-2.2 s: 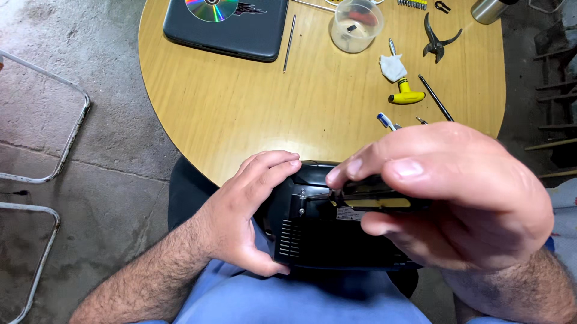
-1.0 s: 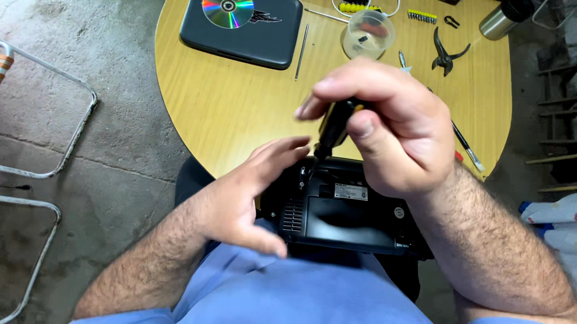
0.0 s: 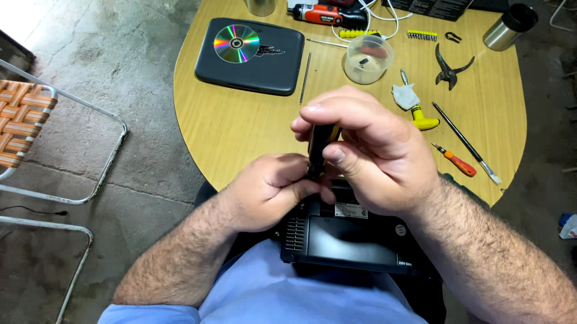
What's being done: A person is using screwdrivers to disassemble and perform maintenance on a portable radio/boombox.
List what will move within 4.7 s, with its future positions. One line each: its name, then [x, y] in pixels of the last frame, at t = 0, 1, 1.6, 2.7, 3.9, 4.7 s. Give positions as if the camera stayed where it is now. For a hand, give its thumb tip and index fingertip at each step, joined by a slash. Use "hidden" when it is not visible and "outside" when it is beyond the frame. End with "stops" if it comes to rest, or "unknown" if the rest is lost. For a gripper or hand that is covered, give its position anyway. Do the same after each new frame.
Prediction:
black and yellow screwdriver: [319, 153] [329, 150] [335, 149] [328, 152] [342, 149] [335, 157]
left hand: [319, 186]/[331, 189] [334, 196]/[304, 186] [332, 192]/[313, 184] [316, 182]/[326, 183] [302, 209]/[319, 186] [302, 214]/[321, 183]
right hand: [333, 148]/[310, 112] [310, 180]/[326, 94] [317, 171]/[337, 84] [307, 179]/[323, 86] [320, 164]/[331, 91] [313, 172]/[318, 110]

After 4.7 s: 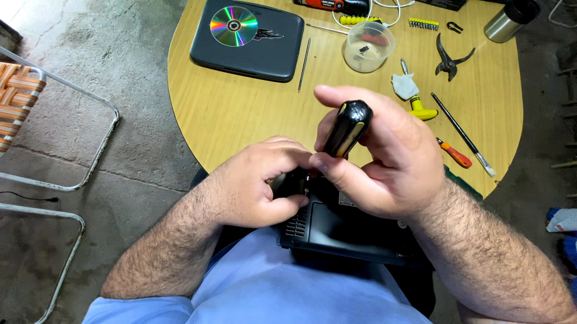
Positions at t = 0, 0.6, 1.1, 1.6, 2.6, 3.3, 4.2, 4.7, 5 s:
black portable radio: [352, 218] [353, 219] [352, 219] [352, 218] [350, 213] [351, 209] [374, 216] [373, 212] [377, 210]
black and yellow screwdriver: [340, 140] [345, 136] [330, 134] [335, 139] [459, 152] outside [563, 215] [530, 191] [533, 175]
left hand: [302, 199]/[323, 169] [302, 196]/[320, 171] [324, 175]/[323, 175] [322, 175]/[322, 179] [313, 189]/[312, 181] [302, 184]/[296, 186] [390, 285]/[408, 198] [388, 278]/[409, 193] [393, 275]/[413, 190]
right hand: [316, 155]/[324, 90] [321, 156]/[326, 91] [317, 158]/[320, 82] [322, 162]/[320, 91] [398, 173]/[434, 80] [559, 244]/outside [492, 236]/outside [518, 220]/[539, 167] [543, 193]/[533, 146]

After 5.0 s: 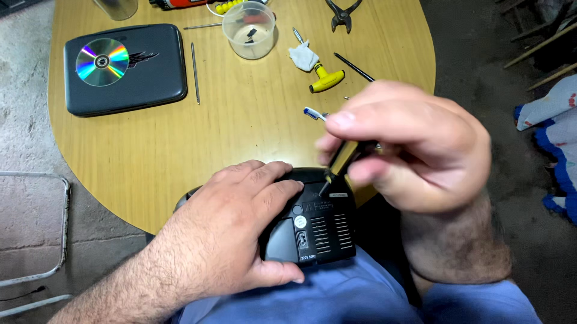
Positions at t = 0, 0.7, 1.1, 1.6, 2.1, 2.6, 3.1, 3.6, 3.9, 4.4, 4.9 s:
black portable radio: [268, 221] [269, 227] [265, 226] [259, 227] [257, 227] [254, 227] [254, 224] stops
black and yellow screwdriver: [344, 158] [375, 165] [332, 178] [341, 178] [326, 179] [313, 165] [323, 152] [321, 157] [328, 162] stops
left hand: [303, 282]/[298, 185] [337, 185]/[350, 183] [328, 190]/[332, 194] [336, 201]/[338, 176] [338, 193]/[323, 176] [343, 192]/[317, 177] [340, 191]/[301, 177] [338, 188]/[306, 179] [334, 186]/[338, 193] [336, 192]/[334, 190] [338, 193]/[333, 196]
right hand: [357, 176]/[338, 124] [416, 125]/[392, 127] [364, 196]/[327, 174] [362, 183]/[357, 149] [348, 180]/[308, 150] [323, 194]/[294, 140] [297, 170]/[290, 110] [310, 194]/[298, 128] [340, 158]/[332, 125] [330, 162]/[318, 119] [323, 184]/[318, 119]

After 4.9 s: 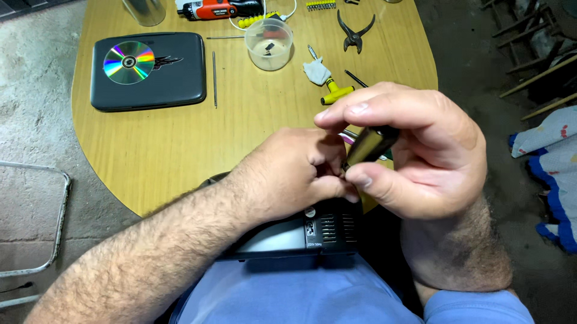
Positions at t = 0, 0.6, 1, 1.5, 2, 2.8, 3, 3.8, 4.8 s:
black and yellow screwdriver: [365, 148] [377, 146] [393, 149] [496, 174] [515, 211] [444, 193] [454, 204] [432, 202] [296, 199]
left hand: [356, 190]/[351, 192] [357, 191]/[348, 180] [324, 197]/[333, 178] [335, 189]/[322, 193] [326, 182]/[309, 178] [293, 106]/[287, 105] [307, 102]/[298, 101] [214, 206]/[226, 171] [218, 214]/[215, 190]
right hand: [355, 170]/[357, 113] [346, 165]/[373, 78] [362, 165]/[398, 81] [463, 183]/[563, 109] [521, 219]/[575, 175] [472, 192]/[489, 176] [481, 202]/[498, 186] [465, 223]/[456, 207] [313, 220]/[333, 196]

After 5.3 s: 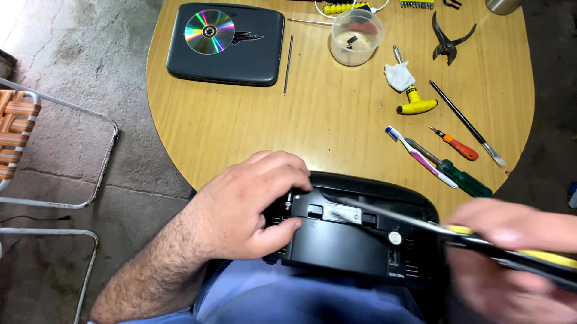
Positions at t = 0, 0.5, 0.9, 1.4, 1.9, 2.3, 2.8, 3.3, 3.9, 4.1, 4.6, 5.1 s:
black portable radio: [347, 229] [344, 226] [327, 229] [340, 224] [345, 228] [344, 229] [342, 229] stops
black and yellow screwdriver: [482, 245] outside outside [565, 234] [473, 219] [339, 193] [336, 195] [334, 196] [336, 199] [332, 201] [329, 204] [339, 181]
small orange-red screwdriver: [457, 145] [457, 145] [457, 145] [458, 143] [408, 186] [304, 181] [301, 184] [300, 185] [303, 187] [300, 187] [295, 187] [296, 169]
left hand: [295, 223]/[303, 198] [295, 220]/[281, 213] [286, 213]/[274, 206] [282, 231]/[287, 178] [282, 233]/[286, 186] [278, 236]/[284, 187] [281, 236]/[286, 187] [281, 235]/[285, 186] [282, 234]/[286, 186] [283, 234]/[287, 186] [287, 200]/[300, 189] [298, 197]/[296, 179]
right hand: [512, 282]/[511, 253] outside outside [462, 159]/[470, 150] [423, 191]/[429, 138] [300, 189]/[297, 160] [301, 191]/[294, 161] [297, 194]/[289, 163] [300, 195]/[292, 169] [299, 194]/[289, 165] [291, 200]/[271, 167] [296, 180]/[285, 153]

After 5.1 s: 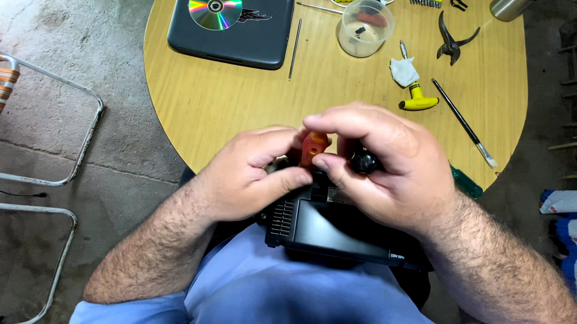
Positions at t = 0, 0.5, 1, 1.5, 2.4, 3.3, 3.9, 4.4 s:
black and yellow screwdriver: [362, 161] [362, 168] [364, 168] [378, 167] [533, 172] [554, 193] [485, 157] outside
small orange-red screwdriver: [312, 149] [312, 158] [315, 159] [326, 158] [554, 151] [521, 165] [463, 140] [497, 152]
left hand: [314, 178]/[311, 160] [322, 184]/[312, 157] [320, 188]/[313, 159] [288, 186]/[308, 163] [321, 98]/[321, 96] [327, 93]/[332, 83] [282, 249]/[306, 154] [285, 267]/[307, 178]
right hand: [317, 159]/[309, 130] [311, 168]/[308, 138] [311, 172]/[311, 136] [327, 164]/[327, 132] [571, 182]/[572, 133] [518, 172]/[541, 171] [465, 152]/[474, 149] outside

